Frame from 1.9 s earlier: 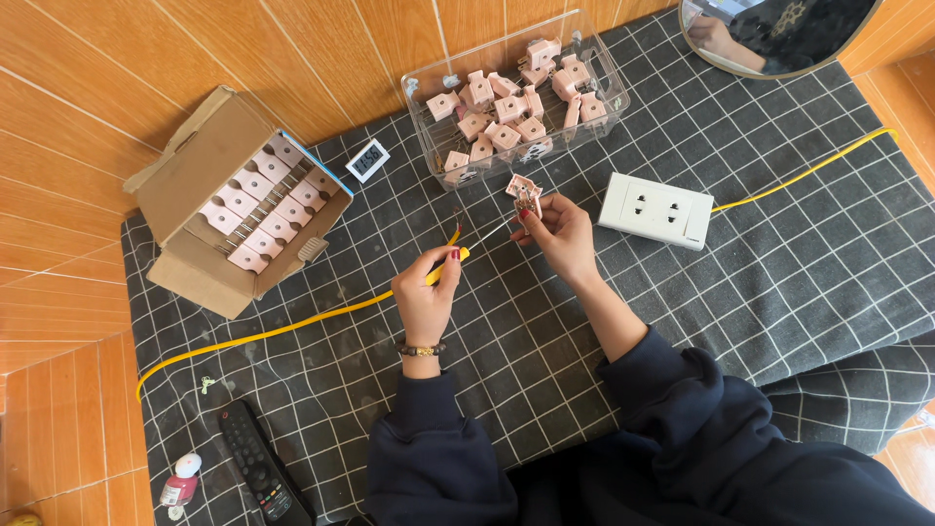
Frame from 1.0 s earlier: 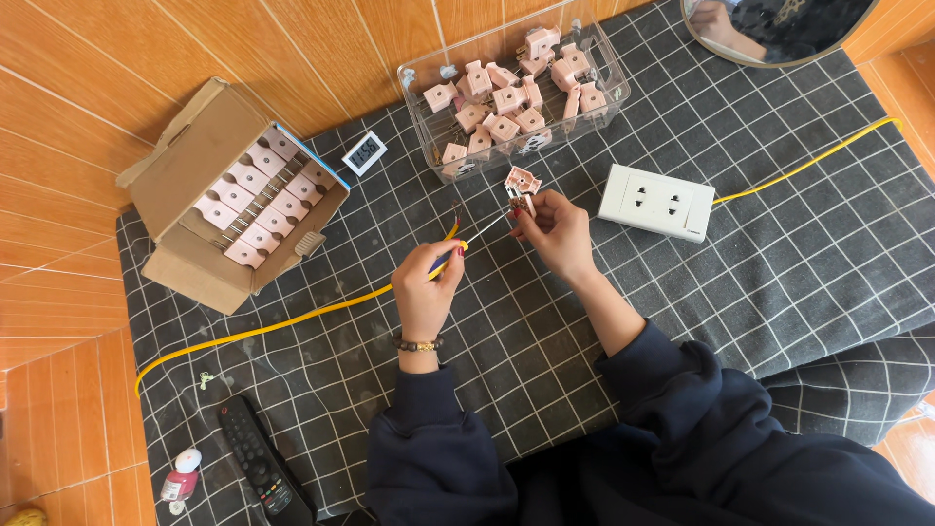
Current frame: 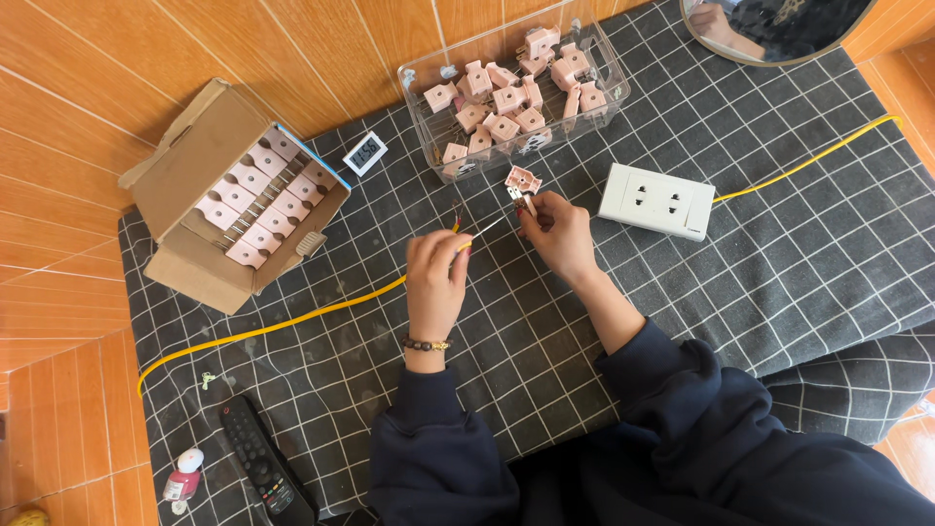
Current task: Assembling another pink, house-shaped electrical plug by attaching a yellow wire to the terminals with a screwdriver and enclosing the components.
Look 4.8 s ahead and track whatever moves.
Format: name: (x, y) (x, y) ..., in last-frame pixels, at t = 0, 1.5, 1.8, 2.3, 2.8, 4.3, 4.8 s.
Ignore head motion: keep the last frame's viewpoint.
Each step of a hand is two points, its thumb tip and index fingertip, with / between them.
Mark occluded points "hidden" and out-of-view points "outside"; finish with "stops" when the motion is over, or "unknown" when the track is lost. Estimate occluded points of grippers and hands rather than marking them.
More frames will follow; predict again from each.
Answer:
yellow screwdriver: (465, 244) (423, 279) stops
pink plug body with prongs: (524, 200) (527, 203) (531, 201) (519, 216) (521, 211) (487, 239) (474, 238)
pink plug cover: (523, 178) (483, 235) (481, 242) (476, 236) (488, 235) (484, 236) hidden
left hand: (466, 247)/(470, 232) (487, 251)/(481, 237) (497, 263)/(486, 256) (492, 247)/(463, 224) (498, 253)/(471, 218) (479, 240)/(474, 226) (467, 238)/(462, 228)
right hand: (521, 215)/(523, 209) (522, 205)/(516, 204) (525, 201)/(520, 201) (515, 213)/(505, 211) (522, 207)/(509, 205) (482, 253)/(481, 235) (521, 216)/(527, 182)

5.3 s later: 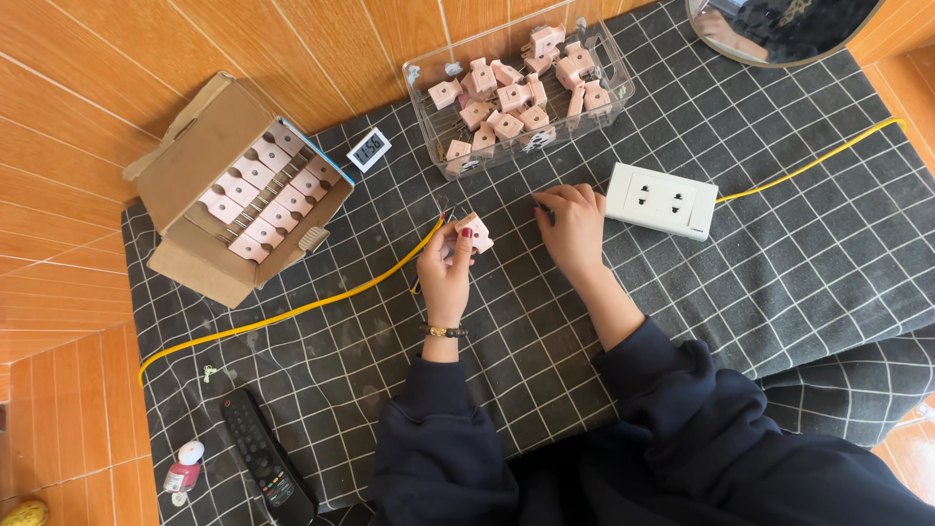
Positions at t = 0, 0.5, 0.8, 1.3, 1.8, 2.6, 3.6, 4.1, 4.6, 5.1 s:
yellow screwdriver: (416, 283) (416, 283) (416, 283) (416, 283) (416, 283) (416, 283) hidden hidden hidden (440, 252)
pink plug body with prongs: (475, 234) (475, 234) (474, 233) (475, 233) (480, 237) (485, 237) (451, 231) (447, 232) (485, 234) (515, 205)
left hand: (467, 233)/(462, 226) (470, 233)/(464, 225) (468, 234)/(463, 225) (467, 233)/(463, 226) (471, 231)/(473, 228) (480, 234)/(477, 230) (439, 227)/(439, 222) (432, 228)/(434, 226) (467, 236)/(469, 232) (435, 261)/(435, 247)
right hand: (538, 210)/(534, 201) (551, 216)/(552, 208) (547, 215)/(546, 211) (538, 211)/(541, 204) (491, 235)/(488, 231) (487, 244)/(485, 216) (579, 188)/(571, 172) (488, 264)/(481, 258) (485, 249)/(483, 234) (510, 215)/(510, 203)

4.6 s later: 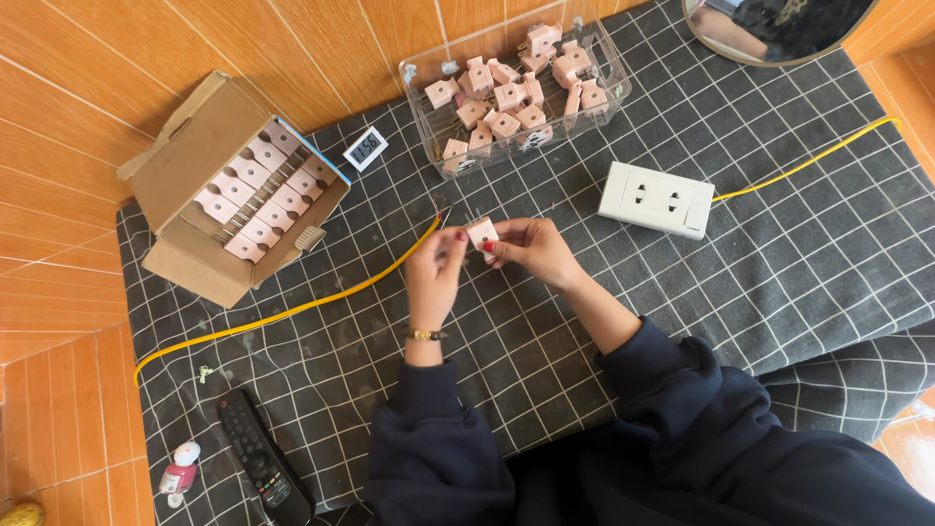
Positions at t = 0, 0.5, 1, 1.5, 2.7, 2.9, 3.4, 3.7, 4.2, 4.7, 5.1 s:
yellow screwdriver: hidden (436, 251) (451, 245) (467, 252) (472, 245) stops
pink plug body with prongs: (482, 234) (512, 205) (526, 191) (525, 190) (526, 192) stops
left hand: (464, 236)/(466, 232) (432, 261)/(432, 247) (459, 249)/(454, 230) (473, 257)/(467, 240) (475, 247)/(476, 237) (468, 244)/(468, 237) (473, 245)/(479, 235) (459, 240)/(464, 229) (474, 241)/(475, 231) (458, 242)/(467, 246) (462, 241)/(464, 234)
right hand: (482, 249)/(480, 234) (507, 215)/(507, 203) (517, 204)/(521, 192) (515, 205)/(523, 194) (516, 208)/(532, 194) (515, 209)/(531, 194) (520, 208)/(537, 193) (517, 210)/(533, 194) (522, 209)/(537, 194) (518, 208)/(534, 194) (523, 211)/(539, 201)

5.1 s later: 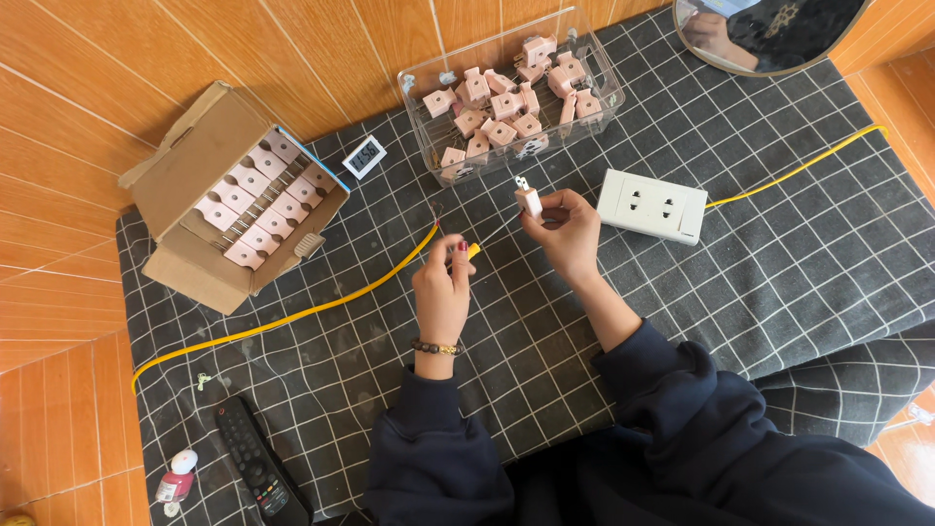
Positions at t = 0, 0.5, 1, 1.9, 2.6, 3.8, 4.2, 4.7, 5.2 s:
left hand: (461, 246)/(463, 239) (464, 248)/(469, 237) (473, 249)/(470, 232) (461, 251)/(458, 237) (479, 257)/(471, 243) (492, 256)/(485, 237) (481, 264)/(477, 239) (487, 266)/(482, 245) (474, 252)/(484, 256)
right hand: (521, 217)/(537, 207) (519, 215)/(538, 208) (521, 214)/(537, 205) (524, 199)/(528, 193) (520, 207)/(526, 198) (523, 209)/(530, 197) (531, 200)/(530, 196) (525, 206)/(531, 195) (522, 211)/(536, 197)

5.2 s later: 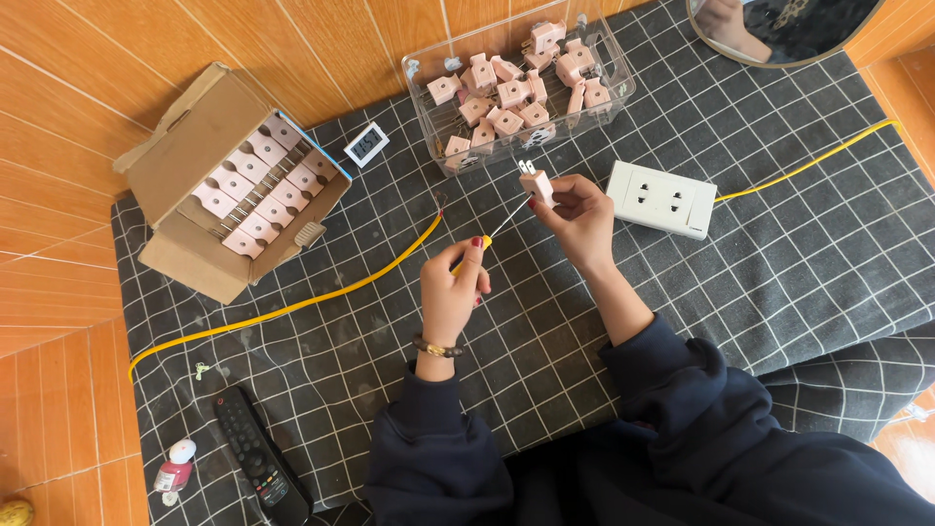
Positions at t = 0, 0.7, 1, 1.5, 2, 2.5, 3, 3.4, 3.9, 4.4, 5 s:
yellow screwdriver: (484, 244) (488, 253) (495, 242) (493, 262) (503, 239) (497, 269) (498, 239) (472, 238) (479, 238) (491, 249) (491, 249)
pink plug body with prongs: (536, 186) (538, 188) (540, 199) (539, 193) (542, 200) (540, 199) (537, 202) (550, 189) (556, 181) (541, 179) (543, 181)
left hand: (478, 245)/(488, 248) (483, 242)/(502, 238) (496, 253)/(498, 236) (492, 246)/(520, 250) (503, 250)/(503, 235) (495, 252)/(517, 251) (493, 246)/(497, 235) (485, 252)/(476, 220) (491, 250)/(482, 227) (494, 254)/(490, 236) (497, 252)/(492, 233)
right hand: (527, 202)/(542, 188) (533, 204)/(546, 190) (538, 214)/(547, 199) (531, 207)/(541, 189) (539, 217)/(547, 201) (529, 214)/(541, 196) (536, 217)/(543, 202) (552, 197)/(563, 197) (550, 193)/(570, 184) (536, 193)/(536, 183) (531, 199)/(546, 182)

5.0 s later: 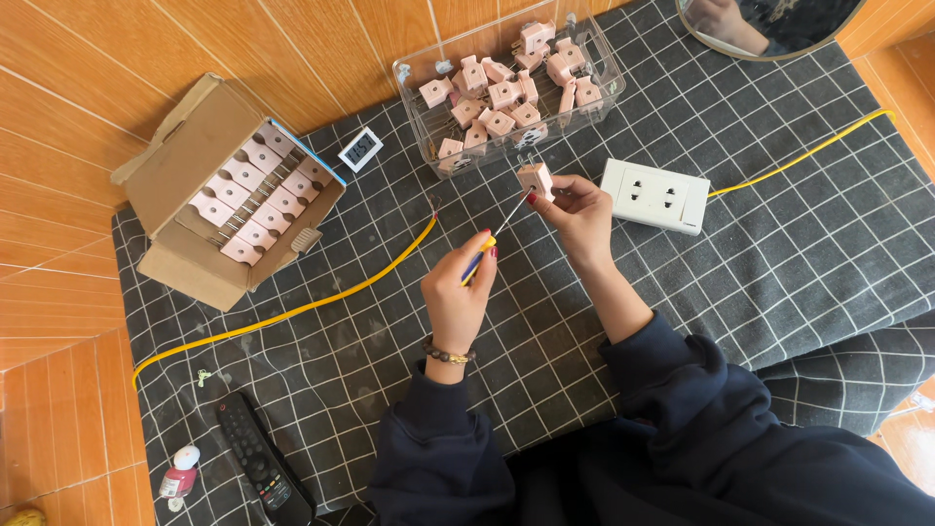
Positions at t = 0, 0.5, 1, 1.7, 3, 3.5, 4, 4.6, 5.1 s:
yellow screwdriver: (485, 248) (485, 246) (478, 245) (466, 260) (482, 250) (522, 214) (568, 190) (591, 202) (591, 202)
pink plug body with prongs: (535, 180) (533, 190) (555, 176) (289, 224) (184, 227) (188, 227) (188, 227) (309, 279) (465, 327)
cardboard box of pink plugs: (231, 194) (231, 194) (231, 194) (231, 194) (231, 194) (231, 194) (224, 194) (363, 258) (526, 316)
left hand: (490, 252)/(485, 232) (486, 249)/(486, 236) (482, 247)/(481, 236) (284, 234)/(280, 228) (223, 242)/(218, 236) (314, 270)/(285, 243) (265, 253)/(263, 251) (388, 336)/(384, 334) (513, 380)/(508, 389)
right hand: (524, 198)/(539, 181) (528, 206)/(543, 193) (549, 194)/(564, 177) (468, 257)/(461, 225) (470, 269)/(465, 258) (518, 223)/(512, 210) (562, 196)/(559, 186) (556, 193)/(552, 185) (625, 270)/(605, 241)

